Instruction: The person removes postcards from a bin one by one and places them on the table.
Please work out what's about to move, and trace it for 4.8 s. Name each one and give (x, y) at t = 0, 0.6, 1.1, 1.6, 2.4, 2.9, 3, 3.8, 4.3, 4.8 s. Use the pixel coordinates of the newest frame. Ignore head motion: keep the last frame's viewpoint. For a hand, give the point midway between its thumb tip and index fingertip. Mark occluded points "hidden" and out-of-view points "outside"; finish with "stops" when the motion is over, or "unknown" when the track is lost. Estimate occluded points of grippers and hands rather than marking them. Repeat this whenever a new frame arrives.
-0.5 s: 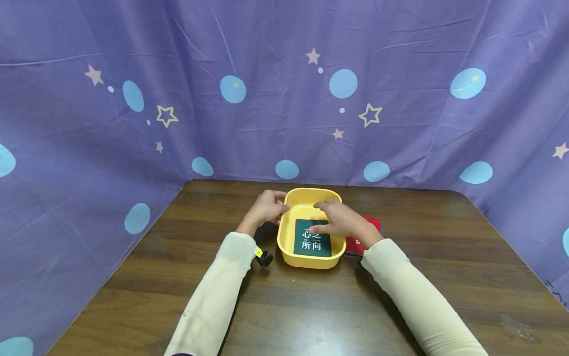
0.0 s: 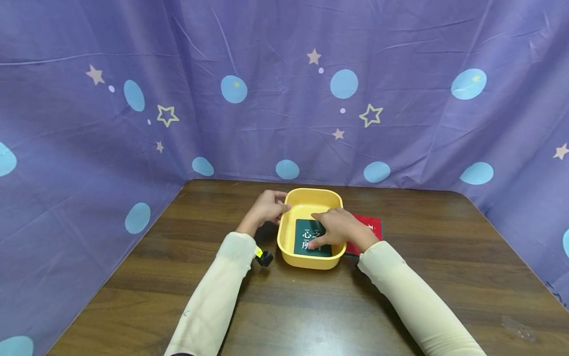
green postcard with four large white characters: (313, 238) (313, 238) (312, 238) (312, 235) (311, 227) (328, 207) (333, 204) (369, 208) (368, 227) (364, 234)
right hand: (303, 231) (304, 234) (306, 234) (304, 229) (313, 201) (336, 182) (341, 179) (376, 183) (369, 204) (357, 218)

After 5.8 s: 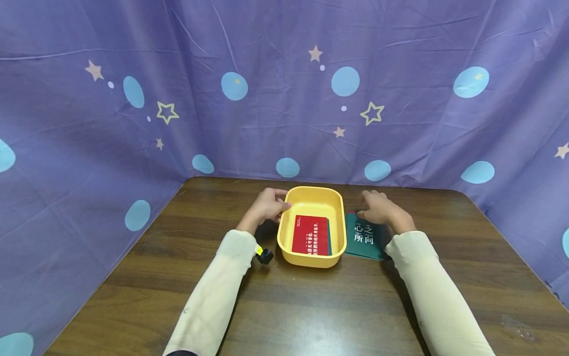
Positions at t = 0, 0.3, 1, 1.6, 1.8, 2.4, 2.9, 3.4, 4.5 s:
red postcard with white text: (310, 235) (310, 235) (310, 235) (310, 235) (310, 235) (311, 235) (311, 235) (310, 233) (313, 224)
right hand: (352, 208) (342, 194) (310, 208) (305, 224) (305, 227) (306, 231) (306, 232) (307, 229) (314, 203)

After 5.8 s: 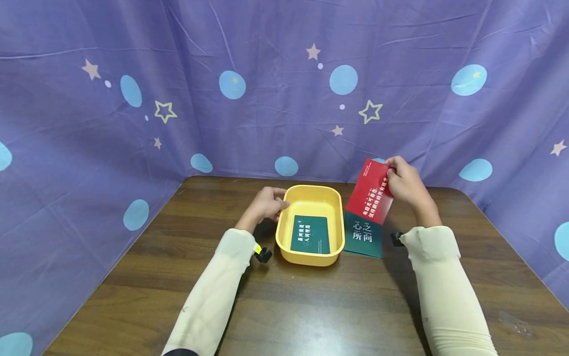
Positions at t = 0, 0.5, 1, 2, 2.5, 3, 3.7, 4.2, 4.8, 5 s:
red postcard with white text: (373, 192) (370, 217) (365, 226) (363, 233) stops
right hand: (380, 168) (370, 195) (359, 205) (353, 219) (347, 205) (324, 190) (304, 217) (304, 226) stops

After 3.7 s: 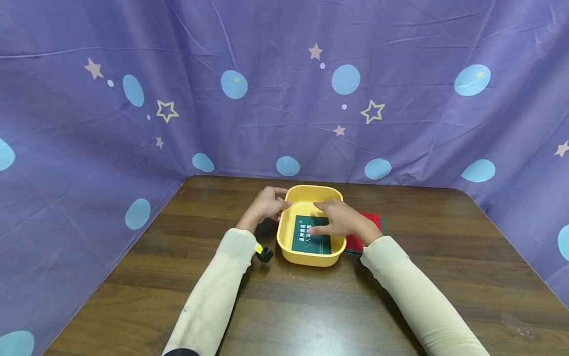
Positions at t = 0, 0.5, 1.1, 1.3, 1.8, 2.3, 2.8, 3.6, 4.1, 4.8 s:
green postcard with two lines of white text: (311, 234) (312, 234) (311, 233) (312, 232) (311, 230) (312, 224) (324, 204) (373, 187) (372, 207) (367, 225)
right hand: (305, 217) (305, 226) (306, 227) (306, 227) (307, 221) (313, 202) (330, 184) (382, 166) (376, 186) (359, 209)

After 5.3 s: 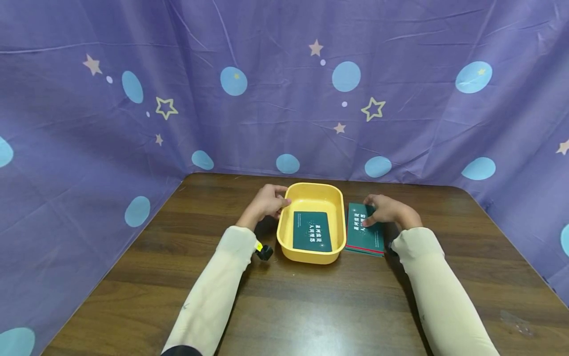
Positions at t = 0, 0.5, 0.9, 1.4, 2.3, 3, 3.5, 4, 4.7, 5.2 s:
right hand: (356, 214) (355, 217) (355, 218) (346, 196) (310, 200) (304, 220) (303, 228) (303, 228) (306, 229) (305, 219)

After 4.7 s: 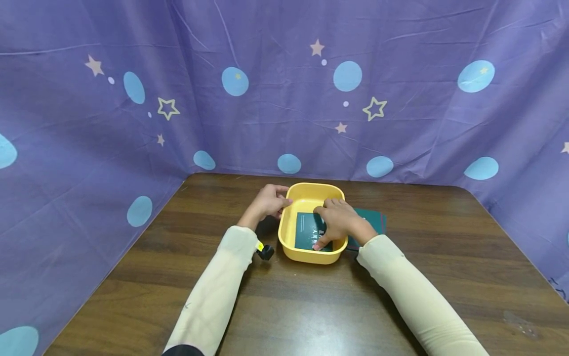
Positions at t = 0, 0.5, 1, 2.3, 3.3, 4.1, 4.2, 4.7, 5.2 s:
green postcard with two lines of white text: (314, 232) (312, 229) (313, 224) (358, 186) (372, 219) (367, 230) stops
right hand: (307, 229) (306, 219) (310, 206) (370, 165) (375, 199) (358, 214) (358, 214) (357, 216) (356, 208)

